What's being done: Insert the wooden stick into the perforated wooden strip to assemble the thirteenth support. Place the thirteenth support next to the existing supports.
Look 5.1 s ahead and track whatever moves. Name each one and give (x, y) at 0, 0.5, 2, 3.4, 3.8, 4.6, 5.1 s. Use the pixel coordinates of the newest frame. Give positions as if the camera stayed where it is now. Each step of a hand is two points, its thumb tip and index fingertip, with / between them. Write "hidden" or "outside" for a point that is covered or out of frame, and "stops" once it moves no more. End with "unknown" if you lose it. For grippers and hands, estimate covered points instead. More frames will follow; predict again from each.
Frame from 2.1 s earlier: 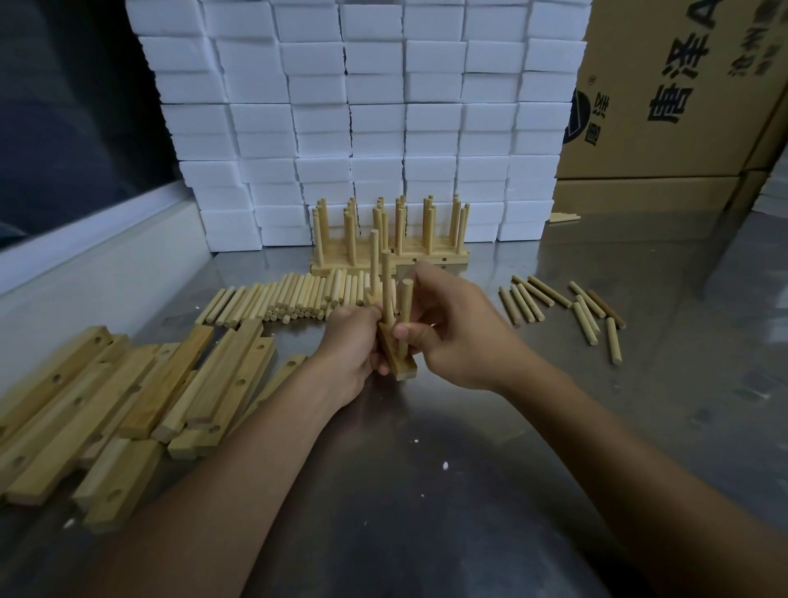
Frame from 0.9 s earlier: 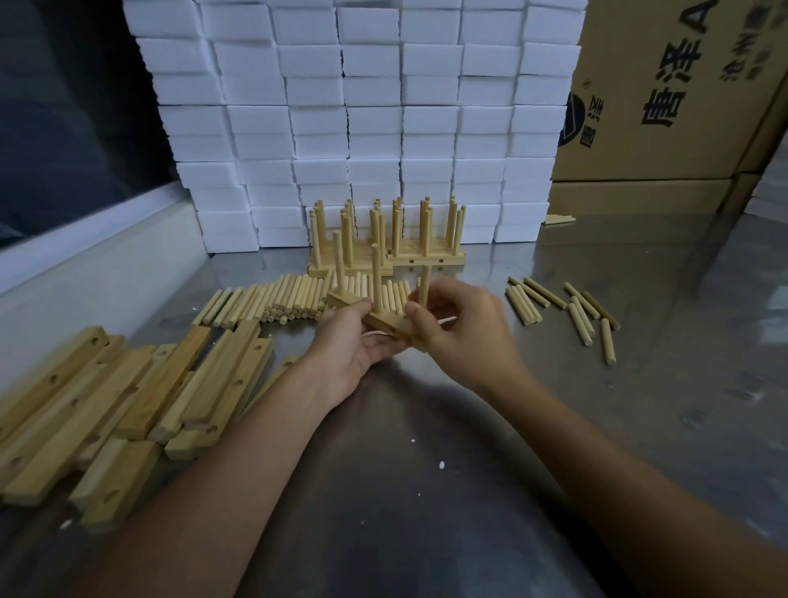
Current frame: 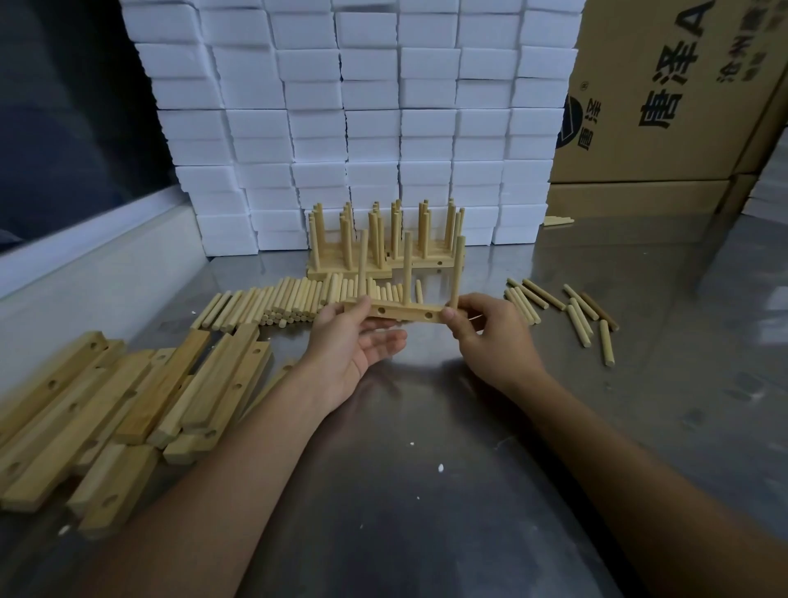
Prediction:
wooden strip with upright pegs: (404, 312) (414, 303) (424, 265) stops
perforated wooden strip: (271, 386) (271, 386) (271, 386) (317, 394) (333, 355) (367, 326) (358, 313)
left hand: (368, 297)/(375, 303) (375, 300)/(361, 299) (368, 327)/(361, 332) (366, 358)/(347, 333) (366, 328)/(348, 324) (363, 322)/(371, 295) (366, 309)/(361, 278)
right hand: (445, 305)/(439, 310) (463, 307)/(461, 307) (455, 270)/(464, 261) (453, 318)/(451, 324) (452, 319)/(450, 322) (451, 320)/(450, 323) (425, 297)/(442, 330)

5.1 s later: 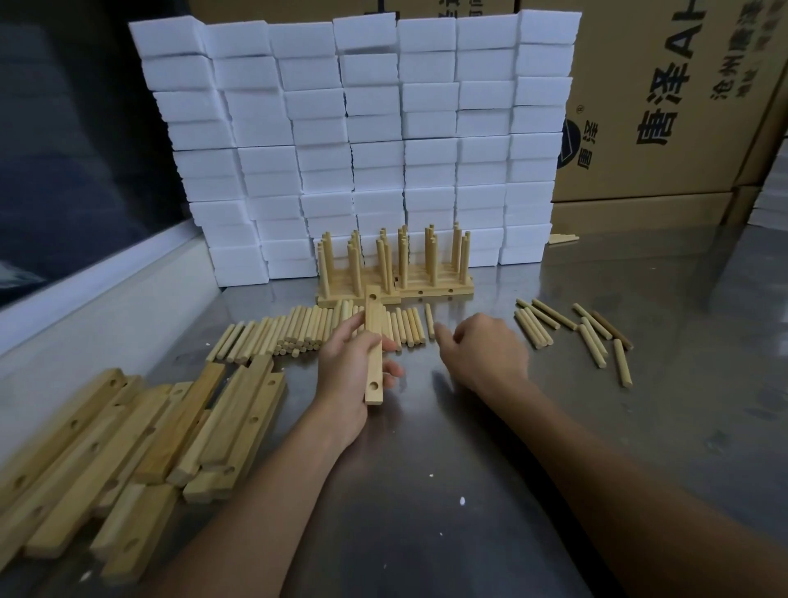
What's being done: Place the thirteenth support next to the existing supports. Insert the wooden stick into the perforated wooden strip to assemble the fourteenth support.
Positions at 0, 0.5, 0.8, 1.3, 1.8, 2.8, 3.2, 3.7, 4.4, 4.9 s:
perforated wooden strip: (374, 345) (377, 346) (377, 345) (378, 345) (381, 347) (393, 347) (397, 346) (421, 386) stops
round wooden stick: (430, 321) (424, 309) (430, 303) (446, 300) (465, 312) (442, 316) (445, 317) (460, 321) stops
left hand: (379, 337)/(373, 306) (379, 340)/(371, 310) (380, 338)/(372, 309) (380, 337)/(376, 312) (385, 333)/(385, 325) (402, 345)/(394, 321) (410, 344)/(408, 321) (435, 362)/(439, 385) stops
right hand: (437, 322)/(455, 355) (436, 323)/(455, 312) (438, 310)/(455, 314) (459, 298)/(461, 305) (495, 312)/(484, 315) (472, 317)/(466, 325) (476, 310)/(470, 331) (473, 293)/(465, 286) (473, 301)/(464, 302) (459, 299)/(472, 309)

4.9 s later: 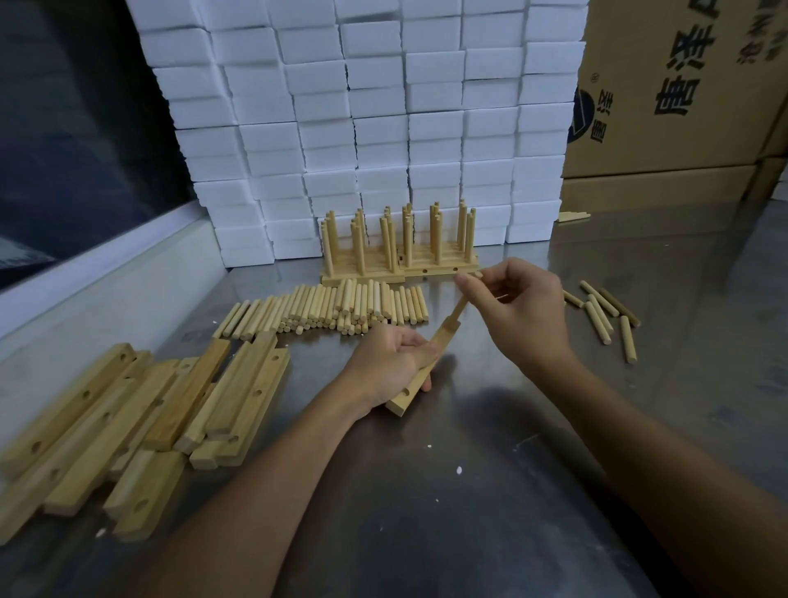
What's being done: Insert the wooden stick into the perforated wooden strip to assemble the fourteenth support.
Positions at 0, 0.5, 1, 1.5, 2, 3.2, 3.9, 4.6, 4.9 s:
perforated wooden strip: (424, 366) (397, 355) (395, 354) (375, 343) (376, 342) (375, 343) (368, 343) (362, 344) (361, 344)
round wooden stick: (463, 301) (442, 294) (421, 278) (369, 268) (369, 267) (373, 266) (372, 265) (370, 264) (375, 257)
round wooden stick: (422, 303) (422, 303) (422, 303) (422, 303) (417, 304) (467, 312) (441, 294) (384, 300) (368, 292)
left hand: (435, 341)/(439, 357) (411, 339)/(411, 336) (401, 314)/(420, 325) (359, 305)/(378, 311) (360, 303)/(382, 312) (361, 300)/(382, 309) (360, 301)/(378, 309) stops
right hand: (459, 274)/(473, 285) (465, 273)/(456, 266) (459, 268)/(459, 250) (427, 294)/(441, 323) (419, 308)/(427, 320) (490, 287)/(475, 286) (468, 279)/(456, 281) (392, 285)/(404, 286) (367, 281)/(366, 286)

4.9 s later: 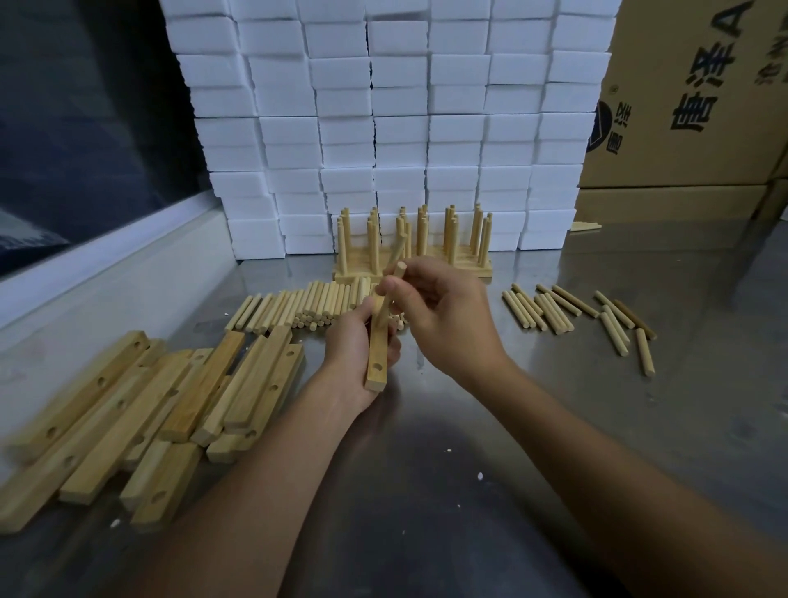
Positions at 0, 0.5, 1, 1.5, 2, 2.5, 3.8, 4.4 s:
perforated wooden strip: (378, 344) (382, 348) (373, 350) (381, 347) (368, 339) stops
round wooden stick: (396, 256) (400, 261) (404, 262) (408, 263) (375, 248) (363, 259) stops
round wooden stick: (392, 291) (391, 304) (391, 292) (395, 303) (376, 283) (358, 283) stops
round wooden stick: (424, 309) (424, 309) (424, 309) (424, 309) (424, 309) (424, 309) (448, 296) (446, 308)
right hand: (391, 280)/(390, 285) (383, 276)/(411, 292) (391, 282)/(386, 290) (389, 279)/(415, 296) (390, 304)/(396, 312) (471, 302)/(462, 323) (453, 310)/(458, 317) (467, 305)/(478, 305)

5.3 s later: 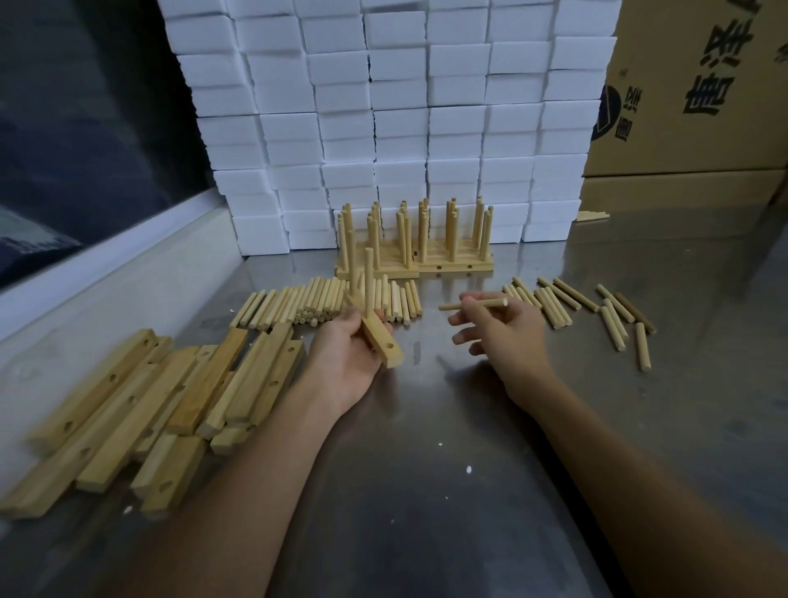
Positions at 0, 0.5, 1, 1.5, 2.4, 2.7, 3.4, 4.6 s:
perforated wooden strip: (376, 330) (385, 326) (384, 328) (388, 331) (398, 330) (396, 323) (454, 290) (453, 272)
round wooden stick: (352, 265) (338, 282) (343, 278) (348, 277) (363, 271) (363, 266) (428, 237) (422, 241)
round wooden stick: (369, 280) (381, 294) (385, 292) (388, 290) (402, 291) (401, 281) (463, 252) (453, 240)
round wooden stick: (473, 305) (479, 295) (459, 313) (435, 305) (447, 307) (445, 291) (502, 267) (486, 240)
left hand: (361, 309)/(377, 301) (371, 319)/(379, 305) (376, 319)/(379, 314) (377, 319)/(381, 313) (384, 316)/(392, 312) (380, 309)/(389, 306) (387, 306)/(390, 301) (386, 305)/(399, 299)
right hand: (465, 298)/(459, 297) (479, 281)/(464, 294) (454, 301)/(448, 312) (422, 310)/(431, 316) (417, 315)/(444, 328) (424, 310)/(437, 324) (481, 297)/(484, 306) (489, 266)/(491, 267)

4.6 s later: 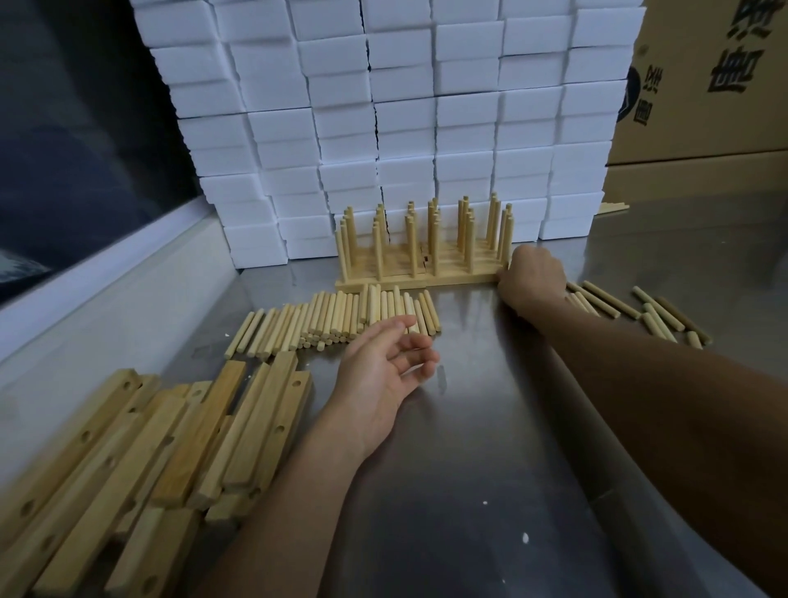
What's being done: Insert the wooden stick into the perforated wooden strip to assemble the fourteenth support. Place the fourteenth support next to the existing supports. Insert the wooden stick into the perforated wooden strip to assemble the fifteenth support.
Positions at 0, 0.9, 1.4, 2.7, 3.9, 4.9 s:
perforated wooden strip: (261, 418) (261, 418) hidden (402, 382) (396, 354) (399, 352)
round wooden stick: (432, 311) (432, 311) (432, 311) (432, 311) (434, 311) (492, 273)
left hand: (404, 326)/(419, 319) (406, 326)/(424, 324) (303, 361)/(280, 349) (401, 334)/(416, 332) (392, 316)/(401, 317) (397, 316)/(409, 322)
right hand: (510, 270)/(513, 272) (511, 309)/(509, 329) (507, 307)/(505, 325) (501, 310)/(498, 325) (442, 315)/(460, 340) (492, 299)/(496, 306)

